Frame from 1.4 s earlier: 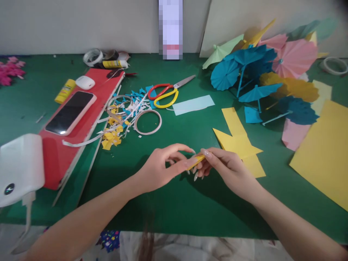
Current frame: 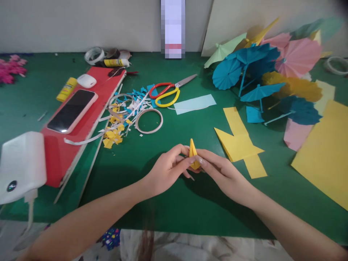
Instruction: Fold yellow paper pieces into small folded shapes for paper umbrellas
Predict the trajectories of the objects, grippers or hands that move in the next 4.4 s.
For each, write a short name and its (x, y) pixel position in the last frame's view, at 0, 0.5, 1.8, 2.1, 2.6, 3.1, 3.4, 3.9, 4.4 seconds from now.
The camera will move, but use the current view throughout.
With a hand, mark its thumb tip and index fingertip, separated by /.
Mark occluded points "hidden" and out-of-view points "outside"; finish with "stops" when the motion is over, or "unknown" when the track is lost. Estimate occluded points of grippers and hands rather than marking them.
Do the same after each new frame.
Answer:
small folded yellow paper piece: (194, 155) (193, 159) (194, 167) (194, 167) (194, 169) (195, 168) (194, 167) (194, 169) (193, 173)
left hand: (199, 158)/(194, 160) (193, 161)/(178, 161) (194, 168)/(184, 169) (195, 167)/(185, 169) (193, 168)/(184, 172) (194, 168)/(187, 171) (197, 171)/(188, 171) (197, 173)/(188, 174) (196, 178)/(184, 175)
right hand: (198, 160)/(183, 155) (196, 164)/(182, 162) (187, 180)/(183, 180) (188, 179)/(182, 180) (188, 180)/(185, 184) (188, 183)/(194, 188) (188, 181)/(192, 186) (190, 183)/(190, 188) (189, 187)/(195, 193)

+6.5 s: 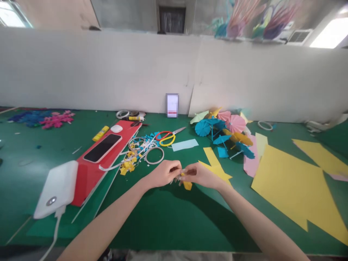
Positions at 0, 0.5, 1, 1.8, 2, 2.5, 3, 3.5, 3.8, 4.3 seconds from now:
small folded yellow paper piece: (186, 182) (184, 159) (181, 148) (182, 144) (182, 143) (184, 144) (183, 147) (183, 158) (181, 164) (162, 145)
left hand: (183, 169)/(178, 176) (185, 147)/(177, 151) (179, 135)/(175, 144) (181, 136)/(176, 144) (181, 133)/(176, 140) (185, 136)/(178, 143) (184, 138)/(178, 146) (187, 147)/(177, 155) (188, 150)/(177, 161) (165, 128)/(156, 142)
right hand: (179, 181)/(180, 179) (176, 153)/(181, 155) (173, 145)/(175, 150) (177, 146)/(181, 152) (174, 150)/(177, 151) (180, 149)/(176, 151) (182, 143)/(176, 153) (184, 153)/(181, 154) (184, 160)/(183, 157) (174, 180)/(174, 180)

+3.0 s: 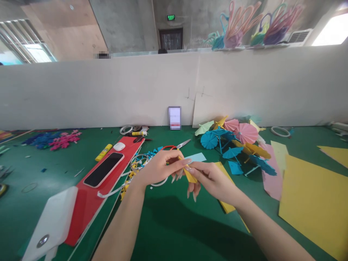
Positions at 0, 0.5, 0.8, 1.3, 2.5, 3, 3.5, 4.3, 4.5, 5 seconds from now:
small folded yellow paper piece: (189, 173) (190, 189) (187, 198) (163, 176) (193, 192) (191, 184) (188, 180) (191, 176) (190, 197) (194, 210)
left hand: (190, 163)/(183, 171) (193, 173)/(182, 184) (195, 178)/(183, 193) (166, 154)/(156, 172) (192, 176)/(184, 185) (191, 170)/(181, 181) (187, 167)/(179, 179) (189, 168)/(185, 173) (191, 191)/(182, 199) (191, 199)/(182, 215)
right hand: (187, 169)/(181, 180) (190, 183)/(187, 183) (190, 194)/(190, 188) (180, 220)/(180, 217) (187, 192)/(183, 188) (184, 179)/(188, 185) (181, 180)/(181, 181) (185, 181)/(187, 194) (185, 203)/(184, 213) (191, 211)/(196, 231)

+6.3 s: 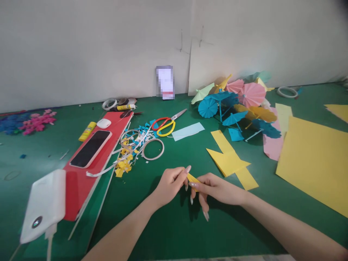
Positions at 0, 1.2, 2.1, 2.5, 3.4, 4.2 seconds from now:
small folded yellow paper piece: (193, 180) (194, 190) (197, 201) (195, 195) (199, 180) (204, 188)
left hand: (189, 169)/(183, 188) (196, 178)/(186, 190) (200, 191)/(189, 204) (195, 179)/(185, 193) (196, 178)/(194, 191) (203, 187)/(198, 198)
right hand: (191, 183)/(194, 199) (187, 188)/(198, 202) (194, 201)/(201, 226) (194, 189)/(198, 208) (199, 174)/(205, 193) (204, 169)/(209, 190)

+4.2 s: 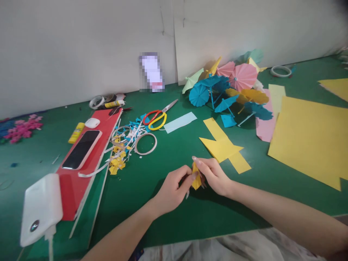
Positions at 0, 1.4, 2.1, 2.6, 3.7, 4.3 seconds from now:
small folded yellow paper piece: (196, 177) (191, 169) (192, 173) (193, 173) (192, 171) (192, 164)
left hand: (195, 175)/(190, 186) (195, 179)/(183, 185) (197, 183)/(184, 190) (192, 180)/(183, 190) (185, 172)/(183, 183) (186, 168)/(184, 178)
right hand: (194, 158)/(201, 178) (186, 165)/(197, 182) (187, 164)/(198, 184) (188, 162)/(196, 184) (190, 161)/(188, 167) (191, 152)/(193, 162)

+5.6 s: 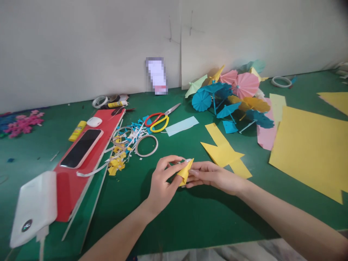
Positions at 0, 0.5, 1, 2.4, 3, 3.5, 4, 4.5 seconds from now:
small folded yellow paper piece: (185, 172) (187, 172) (189, 170) (193, 185) (193, 192) (190, 186) (188, 174) (191, 180)
left hand: (178, 170)/(189, 165) (180, 174)/(194, 159) (182, 176)/(196, 157) (186, 175)/(181, 174) (187, 175)/(183, 191) (185, 169)/(177, 183) (186, 172)/(183, 179) (187, 180)/(184, 182)
right hand: (191, 172)/(179, 174) (191, 172)/(181, 175) (190, 171)/(180, 172) (187, 187)/(194, 194) (186, 194)/(191, 202) (185, 188)/(190, 195) (187, 169)/(192, 184) (190, 170)/(195, 183)

